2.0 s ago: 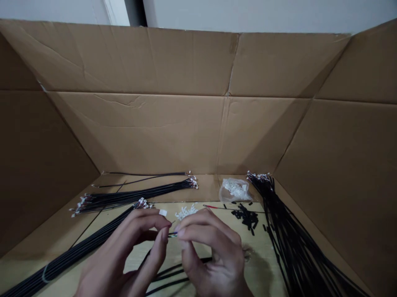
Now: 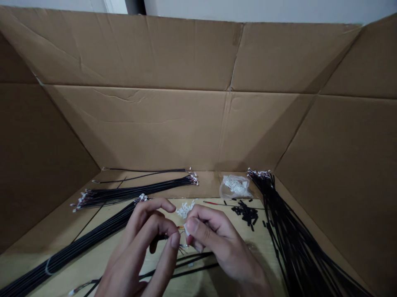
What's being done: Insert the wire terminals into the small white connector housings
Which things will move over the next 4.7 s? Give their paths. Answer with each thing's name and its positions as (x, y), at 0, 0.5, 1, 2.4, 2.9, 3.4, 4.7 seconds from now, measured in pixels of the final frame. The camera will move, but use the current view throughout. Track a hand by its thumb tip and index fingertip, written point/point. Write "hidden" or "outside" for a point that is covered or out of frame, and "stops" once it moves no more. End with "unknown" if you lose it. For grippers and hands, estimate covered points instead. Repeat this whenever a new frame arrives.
black cable with colored wire ends: (167, 235) (171, 236) (172, 233) (176, 220) (179, 232) (173, 233) (177, 238)
small white connector housing: (186, 229) (189, 227) hidden (172, 199) (177, 203) (183, 208) (198, 213)
left hand: (178, 231)/(175, 245) (181, 230)/(184, 235) (181, 225)/(180, 233) (185, 216)/(175, 221) (179, 239)/(180, 247) (188, 231)/(182, 237) (199, 234)/(193, 246)
right hand: (184, 219)/(187, 241) (186, 223)/(195, 249) (192, 223)/(194, 240) (181, 228)/(184, 238) (179, 244)/(184, 243) (184, 227)/(185, 227) (198, 216)/(209, 233)

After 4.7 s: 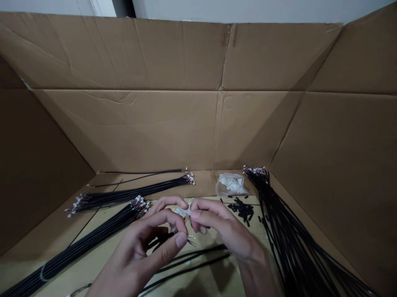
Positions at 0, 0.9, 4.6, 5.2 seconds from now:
black cable with colored wire ends: (169, 235) (161, 238) (162, 245) (163, 248)
small white connector housing: (189, 210) (185, 232) (188, 240) (189, 245)
left hand: (190, 230)/(185, 242) (173, 232)/(171, 245) (166, 239)/(171, 256) (169, 241)/(172, 256)
right hand: (189, 213)/(200, 228) (183, 236)/(195, 242) (183, 246)/(199, 264) (183, 252)/(200, 268)

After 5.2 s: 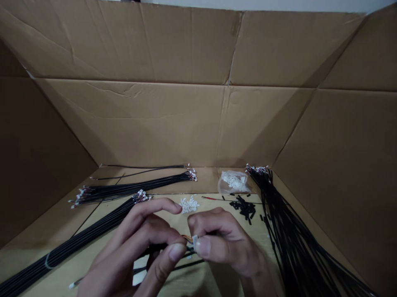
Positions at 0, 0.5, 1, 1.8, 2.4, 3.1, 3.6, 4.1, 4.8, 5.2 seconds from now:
black cable with colored wire ends: (169, 244) (162, 235) (156, 228) (164, 231) (184, 225) (168, 231) (166, 230) (167, 230) (180, 224) (179, 224)
small white connector housing: (195, 243) (192, 237) (182, 218) (188, 221) (191, 225) (186, 223) (184, 222) (184, 222) stops
right hand: (189, 249)/(206, 266) (186, 244)/(207, 257) (182, 226)/(182, 228) (183, 220)/(187, 227) (187, 219)/(192, 232) (186, 216)/(187, 233) (186, 214)/(185, 233) (188, 217)/(185, 238) (191, 214)/(191, 240) (190, 219)/(191, 242)

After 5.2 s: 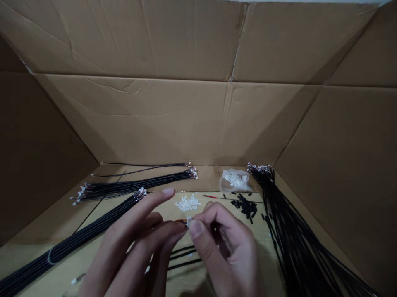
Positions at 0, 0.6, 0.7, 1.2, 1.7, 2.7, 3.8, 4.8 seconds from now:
black cable with colored wire ends: (181, 223) (167, 221) (165, 222) (171, 213) (180, 217) (179, 207) (176, 212) (172, 221)
small white connector housing: (189, 223) (189, 213) (187, 214) (174, 203) (179, 203) (190, 204) (187, 206) (190, 211)
left hand: (165, 232)/(183, 225) (174, 223)/(176, 217) (170, 220)/(177, 221) (169, 206)/(169, 210) (167, 219)/(182, 221) (178, 213)/(182, 217) (178, 217)/(179, 217) (173, 220)/(180, 220)
right hand: (192, 218)/(193, 242) (193, 207)/(193, 225) (194, 205)/(190, 218) (186, 214)/(186, 231) (189, 221)/(186, 235) (182, 221)/(193, 206) (183, 205)/(189, 210) (188, 204)/(194, 216)

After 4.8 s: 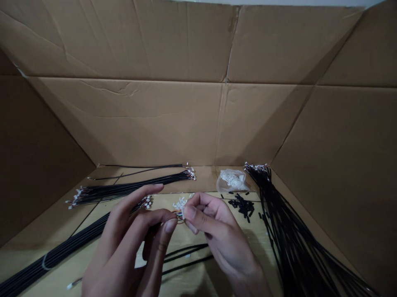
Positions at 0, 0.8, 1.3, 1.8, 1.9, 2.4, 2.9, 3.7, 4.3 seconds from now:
black cable with colored wire ends: (165, 222) (167, 223) (177, 219) (164, 218) (164, 217) (175, 219) (179, 221) (178, 218) (176, 216)
left hand: (166, 221)/(173, 221) (170, 220)/(178, 221) (167, 221)/(179, 224) (164, 218)/(161, 226) (166, 218)/(167, 225) (163, 220)/(175, 226) (171, 230)/(179, 237) (172, 227)/(179, 228) (171, 227)/(178, 223)
right hand: (181, 205)/(187, 216) (184, 206)/(189, 215) (184, 210)/(191, 226) (184, 209)/(183, 213) (181, 217)/(182, 218) (193, 215)/(195, 230) (196, 202)/(193, 209) (184, 205)/(188, 216) (186, 207)/(187, 215)

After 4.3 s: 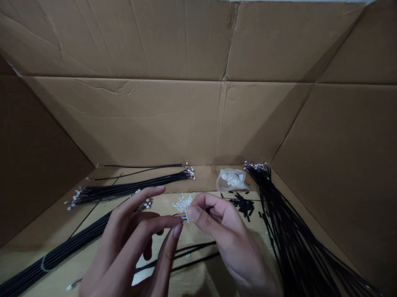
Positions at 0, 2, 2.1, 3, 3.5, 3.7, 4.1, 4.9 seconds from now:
black cable with colored wire ends: (176, 217) (170, 210) (172, 211) (181, 220) (180, 220) (179, 219) (178, 220) (175, 218)
right hand: (185, 207)/(187, 215) (184, 213)/(186, 228) (185, 212)/(186, 228) (185, 209)/(191, 219) (184, 207)/(188, 221) (183, 208)/(187, 221) (183, 209)/(190, 223) (184, 209)/(191, 227)

